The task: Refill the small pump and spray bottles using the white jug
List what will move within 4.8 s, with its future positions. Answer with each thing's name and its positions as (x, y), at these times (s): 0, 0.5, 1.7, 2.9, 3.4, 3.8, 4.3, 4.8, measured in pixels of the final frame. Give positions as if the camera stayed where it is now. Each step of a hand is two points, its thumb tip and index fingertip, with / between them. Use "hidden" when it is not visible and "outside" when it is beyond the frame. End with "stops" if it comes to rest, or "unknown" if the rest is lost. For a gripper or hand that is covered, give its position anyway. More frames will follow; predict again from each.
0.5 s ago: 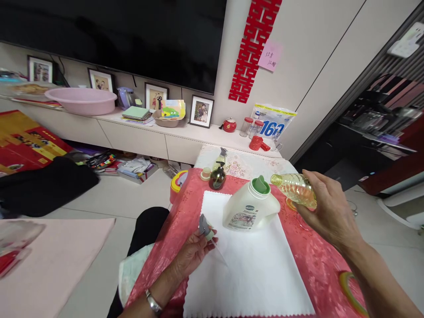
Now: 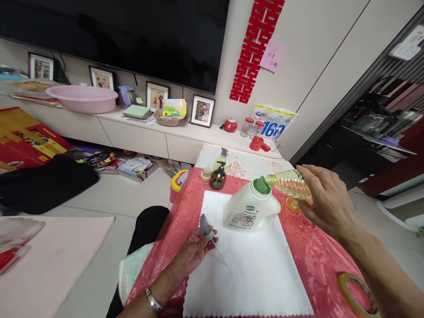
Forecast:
clear ribbed plastic bottle: (292, 185) (289, 183) (287, 181) (286, 178) (285, 177) (285, 176) (284, 176) (290, 180)
right hand: (303, 193)/(298, 170) (305, 191)/(295, 168) (305, 187)/(292, 167) (308, 182)/(292, 165) (306, 181)/(288, 164) (308, 178)/(287, 164) (307, 177)/(287, 165) (308, 185)/(298, 166)

